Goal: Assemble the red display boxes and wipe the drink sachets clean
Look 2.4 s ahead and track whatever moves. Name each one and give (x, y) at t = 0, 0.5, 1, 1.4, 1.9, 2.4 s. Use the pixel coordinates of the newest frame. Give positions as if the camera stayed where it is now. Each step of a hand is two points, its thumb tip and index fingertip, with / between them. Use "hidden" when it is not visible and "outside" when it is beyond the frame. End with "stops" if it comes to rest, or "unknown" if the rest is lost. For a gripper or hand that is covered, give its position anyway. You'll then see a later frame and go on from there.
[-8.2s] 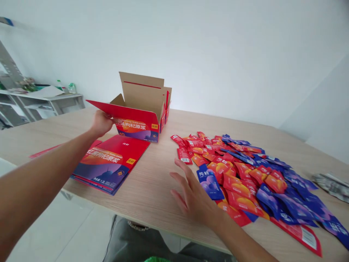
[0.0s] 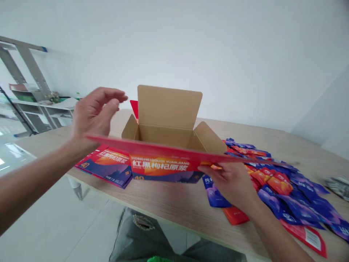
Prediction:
red display box: (166, 153) (141, 130) (140, 129) (144, 126) (147, 123) (148, 124)
left hand: (126, 105)/(131, 102) (155, 152)/(128, 129) (155, 146)/(132, 130) (158, 141)/(137, 127) (160, 136)/(142, 124) (121, 129)/(115, 129)
right hand: (205, 165)/(199, 165) (151, 137)/(152, 135) (162, 166)/(162, 146) (165, 183)/(161, 164) (164, 183)/(160, 167) (162, 184)/(159, 168)

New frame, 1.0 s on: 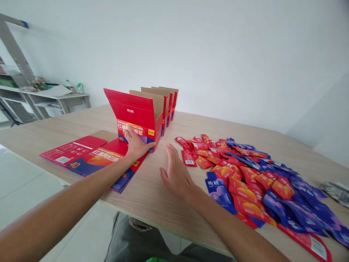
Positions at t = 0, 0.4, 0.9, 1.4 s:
red display box: (139, 125) (143, 121) (147, 119) (148, 119)
left hand: (156, 145)/(130, 126) (158, 138)/(135, 123) (160, 133)/(140, 119) (117, 124)/(110, 123)
right hand: (164, 168)/(164, 146) (167, 186)/(162, 166) (165, 187)/(161, 168) (163, 187)/(160, 170)

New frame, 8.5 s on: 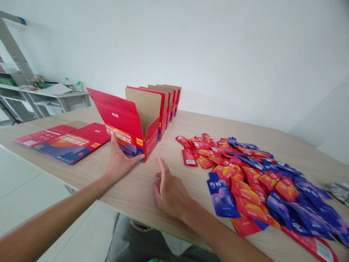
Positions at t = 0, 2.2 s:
red display box: (130, 132) (146, 121)
red display box: (65, 141) (89, 170)
left hand: (143, 155)/(115, 131) (115, 178)/(105, 162)
right hand: (157, 184)/(159, 156) (150, 197)/(149, 174)

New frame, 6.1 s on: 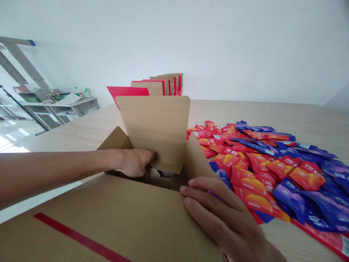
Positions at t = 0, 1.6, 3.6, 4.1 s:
red display box: (150, 178) (150, 179) (117, 163) (111, 143)
left hand: (146, 177)/(152, 166) (153, 176)/(157, 172) unknown
right hand: (200, 216)/(183, 205) (209, 235)/(188, 218) (151, 179)/(142, 178) (137, 151)/(135, 149)

